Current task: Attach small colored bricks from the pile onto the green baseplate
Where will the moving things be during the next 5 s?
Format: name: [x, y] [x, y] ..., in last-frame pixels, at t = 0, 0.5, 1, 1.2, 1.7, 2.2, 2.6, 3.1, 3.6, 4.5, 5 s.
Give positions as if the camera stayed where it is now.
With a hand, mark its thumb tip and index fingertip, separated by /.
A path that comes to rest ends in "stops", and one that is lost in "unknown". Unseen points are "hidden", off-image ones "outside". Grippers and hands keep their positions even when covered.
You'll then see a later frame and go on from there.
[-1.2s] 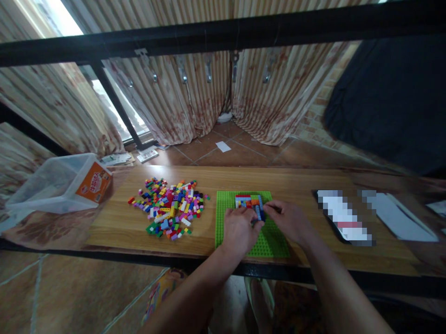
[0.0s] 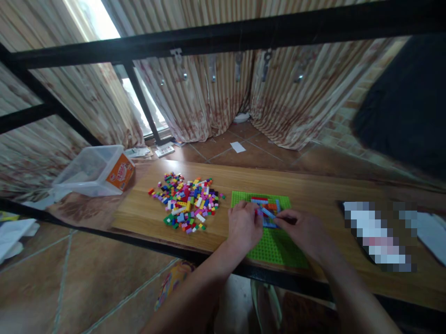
long light blue brick: [268, 214] [237, 219] [216, 216] stops
white brick: hidden hidden hidden hidden [264, 211] hidden hidden hidden [272, 215] stops
left hand: [257, 217]/[261, 212] [191, 203]/[196, 196] [195, 207]/[199, 198] [203, 202]/[205, 194] [260, 219]/[268, 212] [273, 218]/[276, 214] [274, 217]/[275, 204] [274, 218]/[271, 198] [251, 208]/[252, 198] [202, 195]/[206, 192] [207, 195]/[209, 186]
right hand: [274, 218]/[273, 222] [244, 223]/[244, 227] [218, 222]/[223, 229] [224, 215]/[224, 220] [290, 196]/[286, 198] [289, 202]/[285, 205] [277, 207]/[275, 210] [274, 208]/[273, 213] [275, 207]/[274, 213] [284, 202]/[282, 206] [279, 204]/[277, 207]

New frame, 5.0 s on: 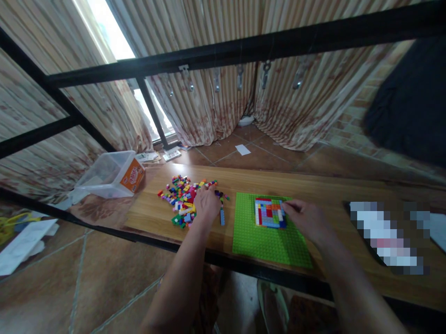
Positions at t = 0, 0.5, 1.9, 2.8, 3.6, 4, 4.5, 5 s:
left hand: [213, 196]/[215, 188] [210, 196]/[214, 194] [278, 208]/[279, 211] [277, 217]/[279, 215] [276, 217]/[275, 196] [276, 219]/[276, 199] [229, 200]/[230, 194] [225, 199]/[230, 198]
right hand: [284, 205]/[282, 208] [285, 205]/[282, 208] [286, 205]/[282, 207] [286, 204]/[282, 207] [278, 208]/[278, 213] [278, 208]/[278, 213] [274, 213]/[279, 216] [282, 205]/[283, 209]

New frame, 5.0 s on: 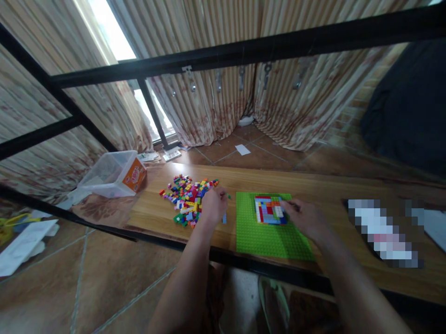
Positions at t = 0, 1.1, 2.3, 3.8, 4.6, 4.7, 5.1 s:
left hand: [226, 197]/[231, 197] [265, 204]/[268, 201] [221, 195]/[223, 190] [230, 194]/[233, 191] [238, 201]/[244, 200] [236, 202]/[241, 201] [229, 201]/[232, 201]
right hand: [282, 203]/[283, 207] [277, 201]/[280, 202] [271, 199]/[277, 203] [276, 199]/[278, 201] stops

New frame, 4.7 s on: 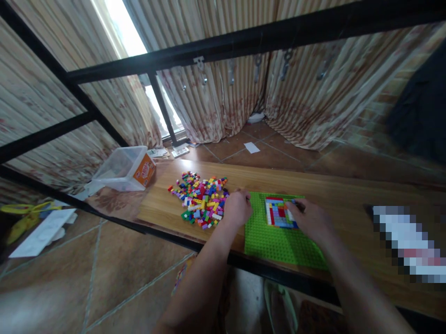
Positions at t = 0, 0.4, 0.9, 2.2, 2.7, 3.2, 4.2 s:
dark blue brick: hidden hidden hidden [269, 199] [283, 209] [285, 209] hidden
left hand: [244, 201]/[250, 201] [237, 200]/[241, 201] [218, 193]/[219, 190] [264, 203]/[269, 200] [278, 212]/[282, 208] [285, 214]/[282, 210] [278, 215]/[284, 202]

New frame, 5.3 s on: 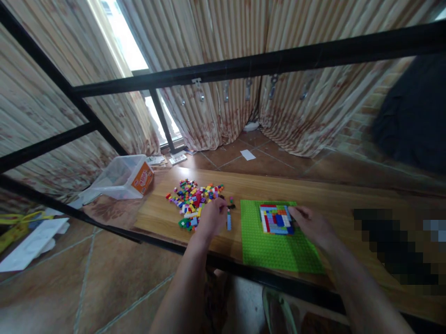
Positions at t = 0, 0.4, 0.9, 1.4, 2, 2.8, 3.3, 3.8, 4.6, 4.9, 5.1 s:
long light blue brick: [229, 222] [232, 219] [254, 215] hidden hidden hidden hidden [269, 211] stops
left hand: [225, 209]/[228, 211] [231, 226]/[228, 224] [248, 216]/[248, 218] [267, 213]/[268, 218] [268, 212]/[268, 219] [267, 212]/[268, 219] [269, 213]/[270, 220] [257, 204]/[259, 207] [263, 211]/[262, 207] [229, 204]/[236, 203] [230, 210]/[235, 208]
right hand: [289, 208]/[286, 213] [286, 211]/[286, 212] [289, 208]/[286, 208] [287, 209]/[285, 209] [281, 208]/[284, 205] [275, 208]/[281, 208] [274, 209]/[281, 208] [275, 209]/[280, 209] [276, 209]/[282, 209] [282, 207]/[283, 209] [281, 207]/[283, 208]

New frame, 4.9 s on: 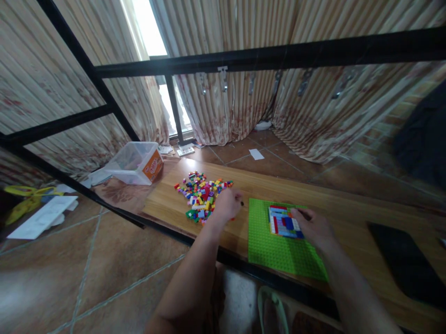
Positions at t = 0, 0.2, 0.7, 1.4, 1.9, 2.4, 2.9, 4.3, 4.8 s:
small dark brown brick: [242, 203] [240, 204] [257, 200] hidden hidden hidden hidden hidden hidden
left hand: [238, 200]/[245, 200] [238, 206]/[243, 205] [256, 201]/[258, 203] [279, 209]/[280, 213] [277, 209]/[280, 211] [269, 203]/[273, 204] [250, 193]/[253, 196] [233, 205]/[239, 208] [233, 207]/[236, 212]
right hand: [292, 209]/[292, 212] [292, 209]/[292, 211] [294, 209]/[294, 210] [294, 211]/[293, 209] [293, 211]/[293, 209] [286, 208]/[296, 204] [279, 206]/[291, 203] [294, 202]/[291, 203] [293, 204]/[292, 203]

